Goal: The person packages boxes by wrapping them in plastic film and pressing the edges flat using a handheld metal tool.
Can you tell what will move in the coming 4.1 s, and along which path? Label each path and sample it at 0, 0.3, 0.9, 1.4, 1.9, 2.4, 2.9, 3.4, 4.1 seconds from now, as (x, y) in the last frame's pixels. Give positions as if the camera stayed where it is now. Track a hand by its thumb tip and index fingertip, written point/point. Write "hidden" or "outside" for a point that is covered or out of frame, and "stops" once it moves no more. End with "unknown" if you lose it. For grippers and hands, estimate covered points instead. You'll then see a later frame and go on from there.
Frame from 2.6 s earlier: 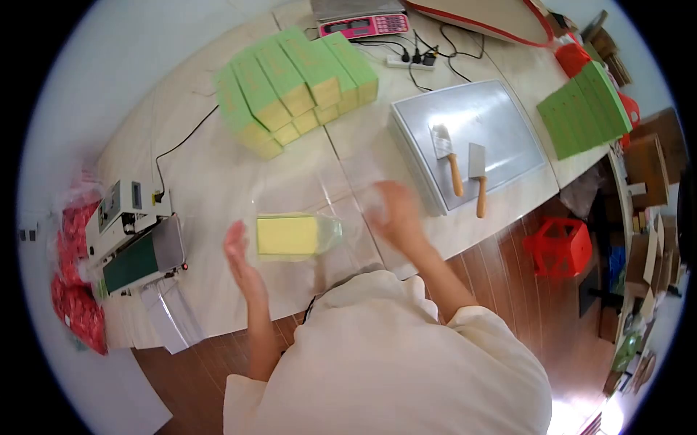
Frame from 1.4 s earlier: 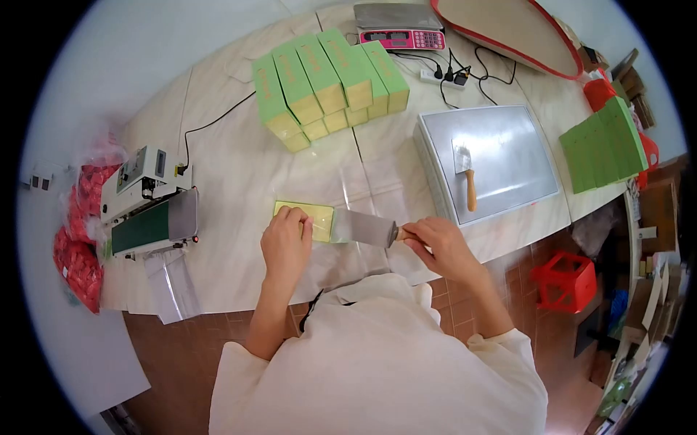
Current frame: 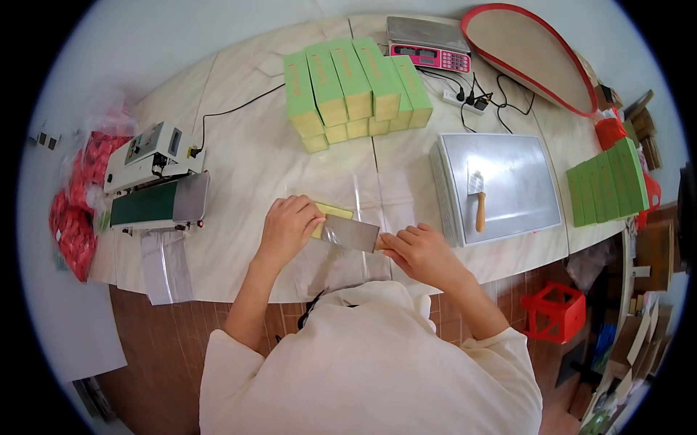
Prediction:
green and yellow box in plastic film: (326, 221) (327, 224) (326, 221) (325, 224) (327, 228) (322, 223) (340, 210) (399, 223) (332, 220)
metal spatula with wooden handle: (368, 239) (389, 244) (367, 237) (360, 225) (362, 226) (478, 206) (512, 212) stops
left hand: (321, 219)/(315, 219) (321, 219)/(317, 217) (317, 215)/(315, 210) (321, 204)/(323, 192) (322, 217)/(322, 219) (306, 240)/(273, 195) (338, 219)/(307, 189) (374, 234)/(370, 226) (289, 214)/(300, 203)
right hand: (389, 253)/(385, 239) (412, 253)/(410, 243) (390, 246)/(392, 242) (382, 232)/(381, 231) (378, 234)/(378, 230) (485, 210)/(483, 209) (504, 225)/(513, 223) (386, 250)/(426, 223) (346, 249)/(364, 210)

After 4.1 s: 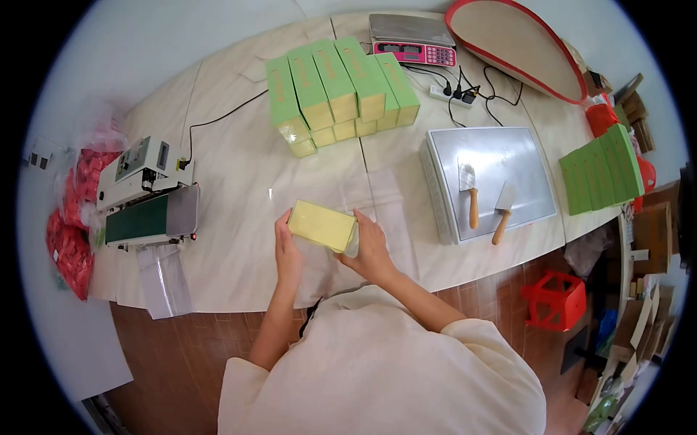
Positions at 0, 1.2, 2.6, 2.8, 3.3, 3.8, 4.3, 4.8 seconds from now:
metal spatula with wooden handle: (470, 190) (390, 251) (391, 238) (395, 223) (356, 223) (337, 234) stops
left hand: (279, 224)/(290, 211) (328, 233)/(322, 234) (316, 230)/(317, 227) (317, 231)/(316, 229) (275, 237)/(273, 217) (310, 248)/(313, 218) (318, 243)/(319, 236) (322, 226)/(321, 223)
right hand: (339, 255)/(354, 214) (418, 260)/(421, 247) (415, 250)/(412, 234) (417, 239)/(416, 223) (380, 236)/(379, 222) (365, 245)/(361, 231) stops

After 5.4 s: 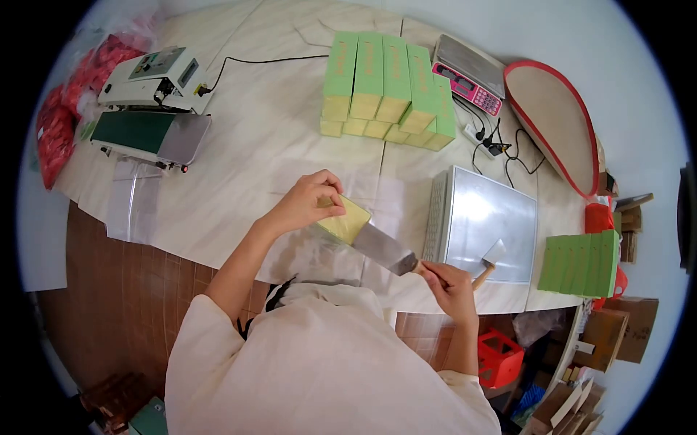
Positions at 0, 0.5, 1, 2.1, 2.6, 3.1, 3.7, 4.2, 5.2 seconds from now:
green and yellow box in plastic film: (342, 220) (334, 209) (337, 211) (339, 213) (338, 212) (335, 211) (329, 209) (329, 208) (327, 223)
metal spatula with wooden handle: (401, 260) (366, 239) (383, 252) (346, 224) (350, 227) (401, 216) (471, 238) stops
left hand: (341, 212)/(336, 209) (316, 178)/(326, 175) (301, 177)/(324, 173) (289, 181)/(327, 180) (289, 179)/(325, 180) (282, 182)/(314, 181) (276, 214)/(293, 216) (301, 234)/(315, 241) (299, 214)/(310, 189)
right hand: (424, 272)/(422, 261) (388, 251)/(386, 242) (401, 269)/(403, 260) (364, 239)/(365, 226) (368, 243)/(372, 231) (418, 240)/(420, 235) (464, 243)/(479, 245) (304, 219)/(311, 175) (332, 256)/(363, 219)

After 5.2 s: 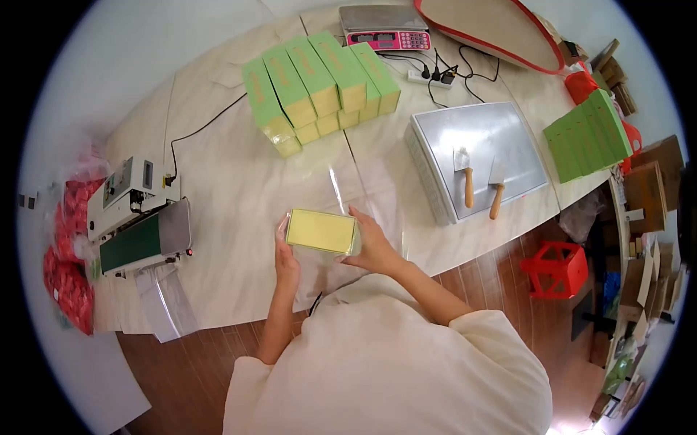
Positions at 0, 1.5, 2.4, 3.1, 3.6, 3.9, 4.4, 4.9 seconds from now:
metal spatula with wooden handle: (497, 184) (497, 184) (501, 184) (412, 244) (401, 245) (390, 246) (375, 244) (375, 245)
left hand: (286, 238)/(287, 212) (289, 202)/(288, 200) (354, 254)/(345, 251) (349, 218)/(339, 223) (329, 212)/(322, 214) (335, 222)/(325, 221) (327, 258)/(328, 240) (327, 251)/(326, 243)
right hand: (343, 257)/(351, 210) (450, 194)/(453, 191) (498, 197)/(502, 200) (430, 256)/(436, 248) (418, 256)/(422, 252) (406, 257)/(411, 254) (391, 255)/(396, 251) (389, 256)/(397, 253)

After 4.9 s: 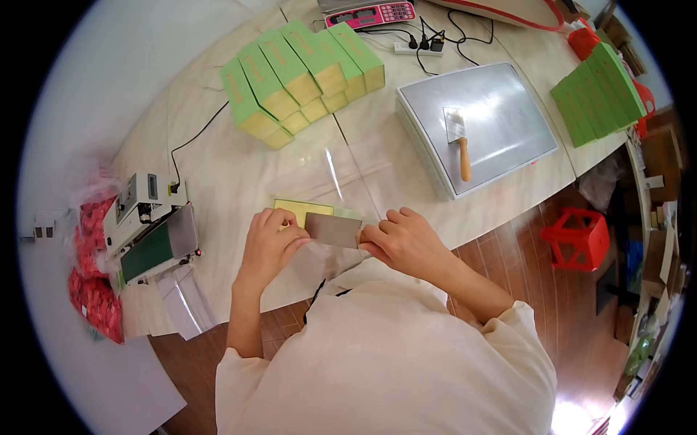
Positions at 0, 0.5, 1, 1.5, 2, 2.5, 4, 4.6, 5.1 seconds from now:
green and yellow box in plastic film: (304, 219) (305, 217) (310, 216) (310, 218) (308, 222) (296, 221) (346, 208) (307, 218) (304, 216)
metal spatula with wooden handle: (351, 234) (358, 233) (356, 247) (351, 225) (344, 220) (359, 224) (492, 148) stops
metal spatula with wooden handle: (460, 138) (460, 138) (460, 138) (460, 138) (460, 138) (460, 138) (460, 138) (460, 138) (443, 144)
left hand: (305, 243)/(302, 235) (306, 226)/(298, 223) (308, 219)/(303, 216) (302, 215)/(298, 207) (306, 207)/(305, 203) (285, 218)/(272, 195) (306, 201)/(314, 184) (275, 212)/(272, 203) (325, 229)/(318, 231)
right hand: (367, 244)/(374, 241) (375, 247)/(381, 241) (377, 252)/(385, 248) (368, 230)/(387, 232) (358, 226)/(371, 224) (375, 229)/(383, 223) (356, 241)/(375, 196) (415, 160)/(429, 138) (447, 161)/(454, 160)

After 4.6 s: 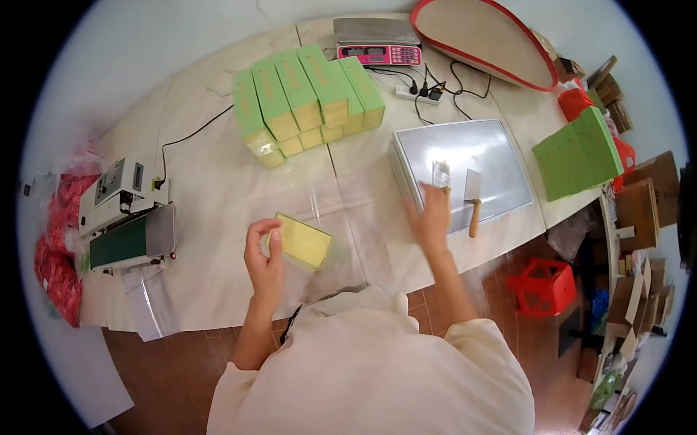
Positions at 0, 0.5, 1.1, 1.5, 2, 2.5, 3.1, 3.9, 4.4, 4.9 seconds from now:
metal spatula with wooden handle: (442, 184) (427, 191) (356, 272) (352, 274) (353, 271) (336, 259) (335, 248) (313, 242) (298, 249) (296, 258)
left hand: (273, 231)/(270, 221) (318, 255)/(310, 256) (304, 248)/(299, 248) (315, 245)/(306, 240) (301, 234)/(301, 227) (292, 239)/(292, 235) (292, 239)/(292, 238) (263, 250)/(268, 233) (281, 262)/(288, 235) (293, 239)/(294, 234)
right hand: (404, 202)/(419, 184) (431, 207)/(437, 206) (387, 284)/(389, 273) (382, 284)/(384, 274) (381, 284)/(383, 274) (366, 273)/(369, 262) (364, 261)/(368, 250) (350, 256)/(352, 244) (337, 263)/(338, 251) (333, 264)/(335, 256)

